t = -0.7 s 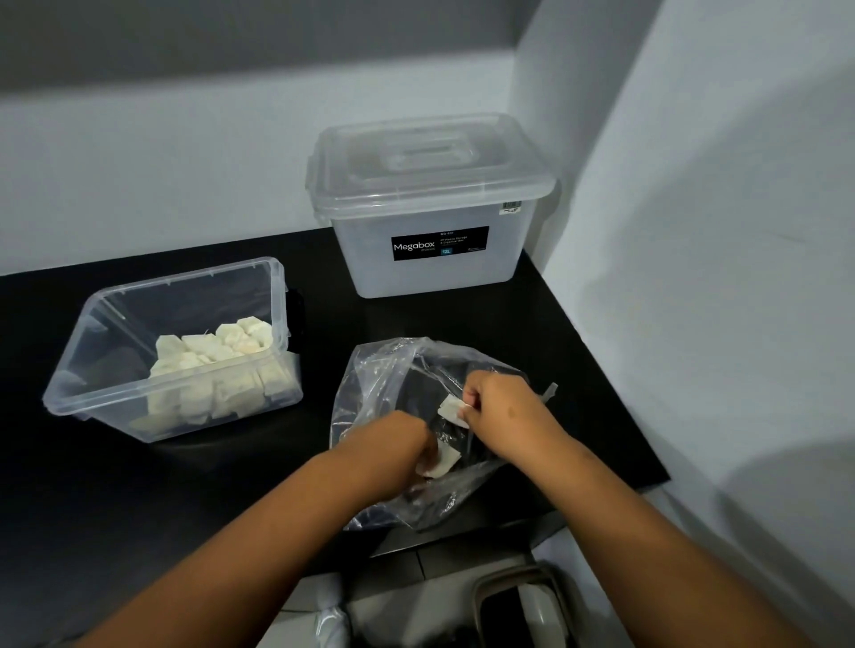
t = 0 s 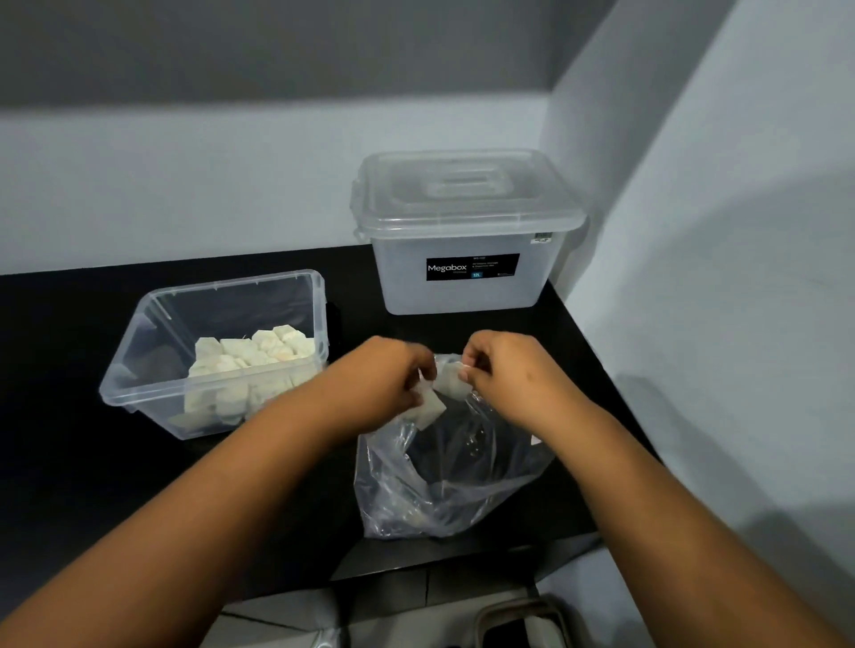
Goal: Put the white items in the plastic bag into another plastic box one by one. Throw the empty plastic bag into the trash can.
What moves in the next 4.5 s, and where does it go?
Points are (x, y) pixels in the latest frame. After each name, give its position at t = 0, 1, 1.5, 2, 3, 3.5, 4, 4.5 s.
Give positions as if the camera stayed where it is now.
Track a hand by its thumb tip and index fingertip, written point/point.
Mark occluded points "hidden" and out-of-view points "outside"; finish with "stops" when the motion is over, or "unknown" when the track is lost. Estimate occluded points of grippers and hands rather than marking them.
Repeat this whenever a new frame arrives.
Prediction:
small white packet: (425, 406) (176, 314) (191, 338) (215, 361) hidden hidden hidden hidden
small white packet: (452, 381) (251, 345) hidden hidden hidden hidden hidden hidden
clear plastic bag: (441, 457) (441, 457) (441, 457) (441, 457) (441, 457) (451, 441) (435, 461) (511, 592)
left hand: (423, 394)/(436, 376) (181, 299)/(187, 286) (197, 319)/(205, 311) (217, 349)/(230, 339) (376, 315)/(387, 297) (420, 441)/(447, 343) (441, 432)/(440, 377) (492, 619)/(556, 532)
right hand: (459, 366)/(464, 370) (248, 325)/(249, 325) (297, 352)/(290, 357) (293, 337)/(291, 335) (426, 330)/(439, 308) (509, 443)/(542, 416) (425, 512)/(470, 432) (530, 569)/(540, 557)

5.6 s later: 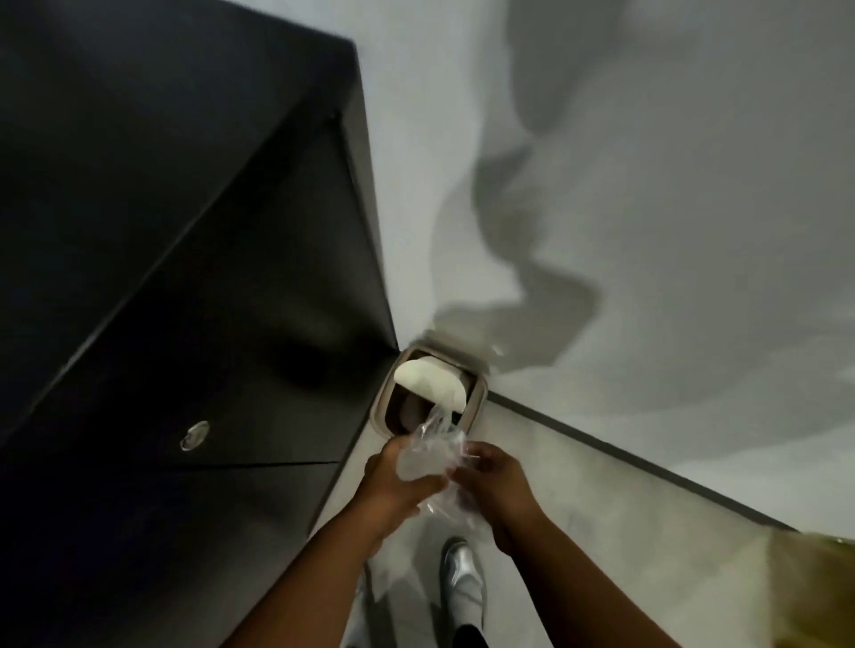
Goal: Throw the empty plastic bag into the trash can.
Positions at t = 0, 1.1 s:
clear plastic bag: (436, 461) (414, 415)
left hand: (447, 471)/(425, 440) (404, 430)/(406, 426)
right hand: (451, 468)/(450, 454) (413, 433)/(430, 403)

